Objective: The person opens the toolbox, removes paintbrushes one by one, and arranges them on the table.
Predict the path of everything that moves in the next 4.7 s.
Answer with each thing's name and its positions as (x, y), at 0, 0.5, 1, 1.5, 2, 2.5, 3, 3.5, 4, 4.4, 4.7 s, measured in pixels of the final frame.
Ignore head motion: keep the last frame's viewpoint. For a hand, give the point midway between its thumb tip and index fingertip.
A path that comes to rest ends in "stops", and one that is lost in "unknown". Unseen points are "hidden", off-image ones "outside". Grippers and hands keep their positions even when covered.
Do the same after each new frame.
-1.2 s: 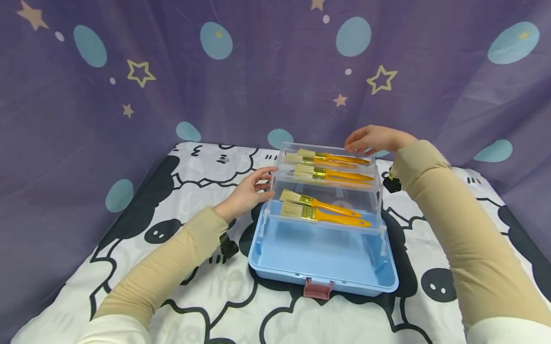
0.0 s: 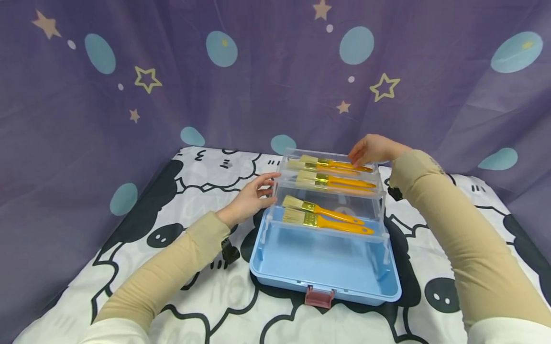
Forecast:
orange-handled paintbrush: (337, 164) (337, 164) (336, 164) (337, 165) (338, 163) (337, 162) (336, 160) (337, 153) (340, 146) (348, 142) (353, 142)
right hand: (345, 164) (345, 165) (346, 165) (345, 165) (344, 165) (342, 164) (342, 161) (345, 155) (348, 150) (356, 149) (362, 152)

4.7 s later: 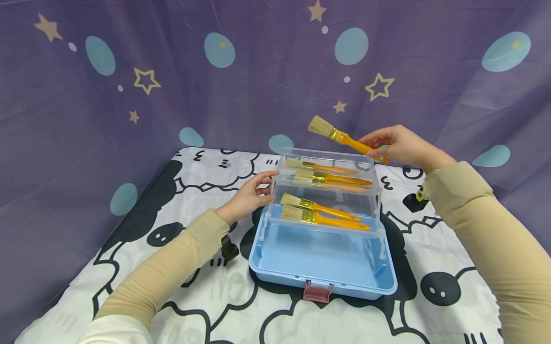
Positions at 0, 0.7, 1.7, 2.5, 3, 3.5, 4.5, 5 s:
orange-handled paintbrush: (349, 140) (361, 152) (398, 165) (409, 189) (403, 199) (398, 207) (394, 211) (392, 212)
right hand: (358, 150) (367, 165) (401, 184) (408, 201) unknown

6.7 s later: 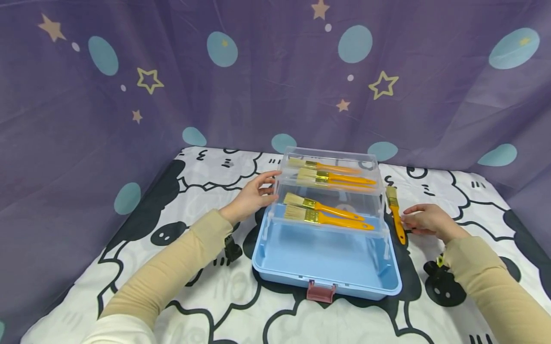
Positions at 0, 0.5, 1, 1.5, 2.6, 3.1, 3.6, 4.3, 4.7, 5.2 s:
right hand: (397, 218) (397, 208) (398, 195) (396, 178) (356, 147) (340, 150) (333, 159) (333, 166) stops

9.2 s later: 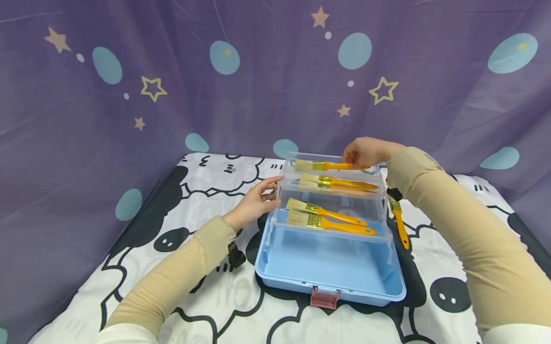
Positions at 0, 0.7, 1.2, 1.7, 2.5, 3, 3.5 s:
orange-handled paintbrush: (332, 166) (336, 159) (340, 148) (342, 149) (348, 157) (366, 157) (390, 156)
right hand: (344, 167) (348, 161) (351, 156) (350, 161) (353, 173) (370, 175) (391, 177)

